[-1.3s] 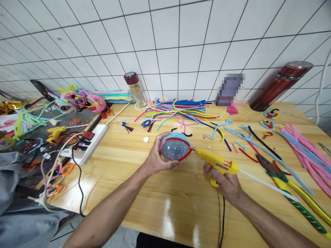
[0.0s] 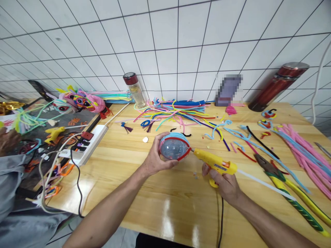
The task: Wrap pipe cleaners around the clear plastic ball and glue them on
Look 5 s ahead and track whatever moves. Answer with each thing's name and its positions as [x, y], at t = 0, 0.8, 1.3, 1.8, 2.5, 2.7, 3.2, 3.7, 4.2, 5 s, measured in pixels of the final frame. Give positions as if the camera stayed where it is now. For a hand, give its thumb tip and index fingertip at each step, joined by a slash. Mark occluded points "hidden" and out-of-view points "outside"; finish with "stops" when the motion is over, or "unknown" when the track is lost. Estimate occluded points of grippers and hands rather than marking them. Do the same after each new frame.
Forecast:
clear plastic ball wrapped with blue and red pipe cleaners: [174, 147] [141, 127] [150, 134] [184, 159] [184, 162] [187, 163] stops
yellow hot glue gun: [215, 163] [171, 148] [161, 152] [153, 144] stops
left hand: [178, 163]/[168, 134] [143, 136]/[128, 117] [155, 148]/[141, 123] [193, 173]/[172, 144] [193, 179]/[173, 149] stops
right hand: [211, 168]/[205, 173] [174, 158]/[174, 149] [164, 154]/[166, 147] [214, 175]/[212, 171] [207, 175]/[203, 168] [206, 175]/[205, 169] [205, 173]/[207, 168] stops

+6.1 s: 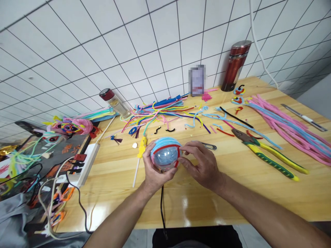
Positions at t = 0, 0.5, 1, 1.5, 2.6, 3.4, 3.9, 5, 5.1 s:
left hand: [176, 168]/[153, 145] [176, 168]/[153, 145] [175, 168]/[154, 145] [176, 169]/[154, 145] [177, 167]/[156, 144] [180, 167]/[161, 144] [179, 167]/[160, 143] [177, 164]/[157, 143] [177, 164]/[157, 143]
right hand: [180, 157]/[179, 150] [180, 157]/[179, 150] [180, 157]/[178, 150] [180, 157]/[178, 151] [179, 156]/[177, 151] [184, 147]/[184, 149] [190, 138]/[193, 145] [180, 153]/[178, 152] [180, 153]/[178, 152]

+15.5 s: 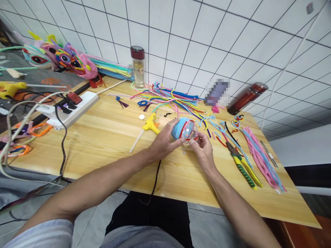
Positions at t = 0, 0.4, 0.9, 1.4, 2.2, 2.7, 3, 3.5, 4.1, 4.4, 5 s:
clear plastic ball wrapped with blue and red pipe cleaners: [183, 130] [183, 129] [184, 131] [186, 142] [186, 150] stops
left hand: [185, 140]/[181, 120] [185, 140]/[182, 119] [184, 140]/[182, 122] [189, 147]/[182, 128] [184, 168]/[197, 137] [183, 169]/[194, 135] [184, 169]/[195, 137] [183, 167]/[192, 143] [187, 161]/[193, 143] [189, 159]/[194, 143] [191, 158]/[193, 143]
right hand: [189, 139]/[193, 133] [190, 138]/[193, 133] [191, 137]/[194, 132] [194, 142]/[193, 137] [189, 155]/[186, 140] [188, 155]/[187, 139] [188, 155]/[188, 136] [188, 153]/[188, 136] stops

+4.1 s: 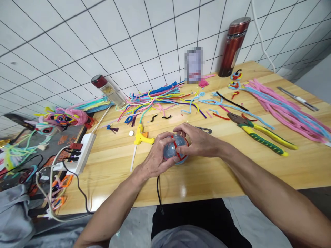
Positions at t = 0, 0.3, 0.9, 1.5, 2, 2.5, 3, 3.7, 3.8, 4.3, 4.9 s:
left hand: [179, 160]/[175, 140] [180, 158]/[176, 140] [180, 156]/[176, 140] [181, 156]/[176, 140] [180, 156]/[176, 141] [179, 156]/[175, 140] [178, 154]/[174, 139] [179, 155]/[175, 140] [179, 155]/[175, 141] [177, 153]/[175, 141] [176, 152]/[175, 140]
right hand: [177, 150]/[174, 135] [177, 149]/[174, 134] [179, 150]/[174, 135] [176, 150]/[174, 135] [176, 151]/[172, 136] [175, 150]/[172, 135] [177, 144]/[175, 134] [181, 151]/[173, 145] [180, 151]/[173, 145] [182, 155]/[176, 146] [181, 162]/[178, 161]

